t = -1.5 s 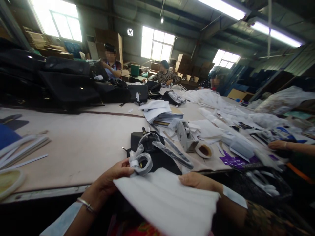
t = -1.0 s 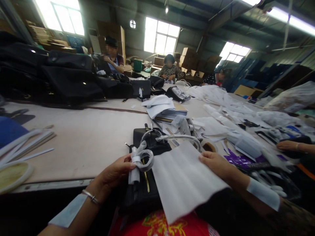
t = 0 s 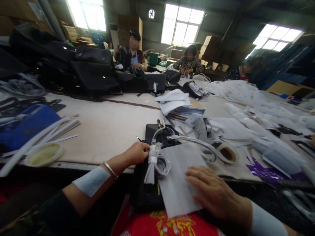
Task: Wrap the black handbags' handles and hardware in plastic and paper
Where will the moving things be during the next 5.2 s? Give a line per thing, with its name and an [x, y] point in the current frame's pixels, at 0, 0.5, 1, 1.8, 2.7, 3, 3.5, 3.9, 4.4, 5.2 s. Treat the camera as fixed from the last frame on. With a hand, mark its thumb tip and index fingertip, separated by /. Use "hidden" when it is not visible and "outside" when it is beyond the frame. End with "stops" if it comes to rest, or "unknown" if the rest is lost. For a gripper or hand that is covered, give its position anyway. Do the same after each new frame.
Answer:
black handbag: [150, 169] [150, 169] [147, 166] [152, 152] [151, 154] [149, 154] [149, 157] [148, 156] [148, 157] [145, 157]
white foam wrapping sheet: [181, 178] [180, 169] [176, 161] [175, 162] [174, 163] [172, 162] [172, 163] [171, 162] [171, 163] [160, 168]
plastic-wrapped strap with paper-covered end: [157, 163] [157, 163] [156, 157] [156, 161] [156, 160] [154, 156] [151, 157] [150, 158] [151, 160] [145, 168]
left hand: [149, 154]/[153, 156] [153, 151]/[152, 150] [151, 141]/[151, 143] [151, 174]/[144, 175] [152, 170]/[143, 175] [152, 168]/[145, 173] [128, 183]/[141, 182] [134, 183]/[138, 186] [137, 175]/[136, 185] [125, 191]/[132, 192]
right hand: [196, 192]/[186, 178] [177, 204]/[165, 192] [167, 189]/[158, 181] [156, 186]/[156, 187] [152, 192]/[149, 189] [148, 181]/[146, 181] [146, 182]/[146, 182] [145, 183]/[144, 182] [146, 197]/[144, 185] [163, 206]/[155, 180]

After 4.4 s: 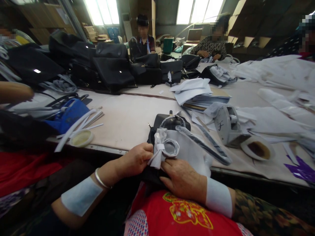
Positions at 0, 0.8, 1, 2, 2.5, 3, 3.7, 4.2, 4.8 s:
white foam wrapping sheet: [186, 152] [176, 156] [174, 155] [160, 166] [165, 165] [180, 168] stops
plastic-wrapped strap with paper-covered end: [165, 148] [160, 155] [158, 155] [152, 157] [156, 156] [161, 158] stops
plastic-wrapped strap with paper-covered end: [205, 146] [205, 146] [205, 146] [205, 146] [205, 146] [209, 147] [242, 129] [266, 116] [216, 116]
left hand: [152, 160]/[152, 168] [143, 172]/[149, 174] [143, 174]/[148, 174] [132, 183]/[132, 186] [151, 142]/[155, 141] [160, 133]/[165, 130] [218, 103]/[223, 110] [238, 117]/[231, 130] [206, 108]/[202, 114]
right hand: [162, 180]/[159, 170] [177, 191]/[170, 167] [177, 191]/[170, 168] [161, 128]/[156, 130] [174, 153]/[169, 149] [212, 161]/[210, 153] [237, 102]/[208, 99] [220, 95]/[217, 102] [196, 131]/[192, 138]

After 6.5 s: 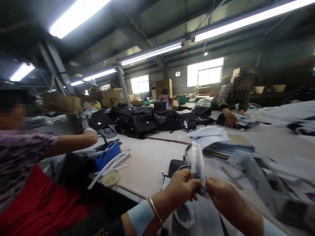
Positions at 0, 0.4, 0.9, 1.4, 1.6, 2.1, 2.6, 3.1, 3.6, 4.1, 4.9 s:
plastic-wrapped strap with paper-covered end: [196, 167] [199, 172] [204, 169] [202, 167] [193, 163] [203, 165] [199, 165] [201, 169] [204, 174] [200, 178] [200, 184]
left hand: [200, 181]/[198, 183] [204, 191]/[200, 195] [201, 181]/[199, 190] [206, 193]/[204, 197] [203, 187]/[196, 191] [209, 193]/[205, 200] [201, 182]/[194, 187] [209, 198]/[208, 206] [211, 197]/[209, 202] [202, 187]/[194, 193] [205, 193]/[197, 199]
right hand: [205, 186]/[202, 193] [204, 192]/[199, 192] [209, 183]/[211, 192] [202, 189]/[206, 198] [205, 195]/[207, 203] [205, 184]/[211, 195] [205, 198]/[204, 202] [202, 186]/[209, 194] [206, 194]/[213, 203] [206, 203]/[206, 209] [198, 200]/[204, 206]

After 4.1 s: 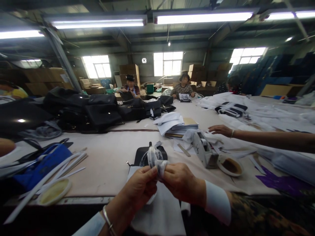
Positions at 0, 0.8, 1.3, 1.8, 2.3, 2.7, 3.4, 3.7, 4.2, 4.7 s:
plastic-wrapped strap with paper-covered end: [157, 161] [157, 167] [160, 168] [159, 163] [161, 166] [165, 167] [165, 188] [165, 188] [164, 182] [161, 179]
left hand: [158, 169]/[152, 176] [161, 173]/[155, 180] [167, 181]/[165, 187] [166, 164]/[159, 169] [168, 168]/[163, 174] [171, 170]/[165, 175] [166, 193]/[170, 198] [166, 198]/[169, 201] [166, 193]/[166, 199] [165, 195]/[167, 197]
right hand: [162, 180]/[163, 185] [156, 180]/[161, 183] [162, 167]/[168, 175] [164, 175]/[165, 178] [187, 192]/[190, 203] [180, 191]/[181, 193] [169, 197]/[169, 201] [166, 196]/[168, 202] [163, 187]/[165, 170] [162, 182]/[162, 170]

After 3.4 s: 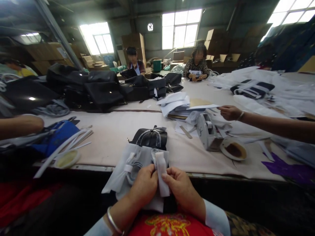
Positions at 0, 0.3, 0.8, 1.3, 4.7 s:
plastic-wrapped strap with paper-covered end: [159, 166] [159, 166] [159, 160] [157, 158] hidden
right hand: [161, 174]/[162, 177] [159, 173]/[161, 177] [157, 165]/[162, 150] [157, 160]/[159, 150] [237, 132]/[233, 137]

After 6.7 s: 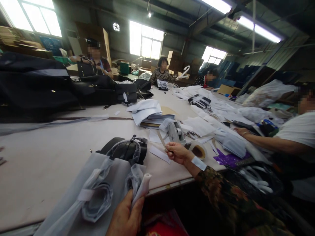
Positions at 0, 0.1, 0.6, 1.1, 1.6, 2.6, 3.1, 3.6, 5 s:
plastic-wrapped strap with paper-covered end: [138, 184] [138, 184] [139, 183] [139, 185] [138, 184] [128, 188] [131, 189] [127, 193] [122, 206]
flat metal blade: [163, 141] [162, 145] [153, 163] [153, 162] [153, 164] [157, 161] [157, 161] [157, 161] hidden
white paper strip: [159, 154] [159, 154] [159, 154] [159, 154] [159, 154] [147, 194] [142, 194] [133, 195] hidden
left hand: [144, 195]/[144, 192] [145, 195]/[144, 195] [148, 195]/[146, 199] [148, 197]/[144, 201] [148, 197]/[143, 201] [128, 199]/[132, 206] [133, 203]/[135, 213] [129, 206]/[130, 217] [133, 217]/[132, 222]
right hand: [163, 145]/[165, 150] [166, 151]/[167, 155] [158, 168]/[159, 168] [158, 166]/[158, 168] [160, 162]/[159, 161] [151, 193]/[149, 195] [142, 193]/[144, 193] [129, 203]/[130, 202] [129, 210]/[131, 216]

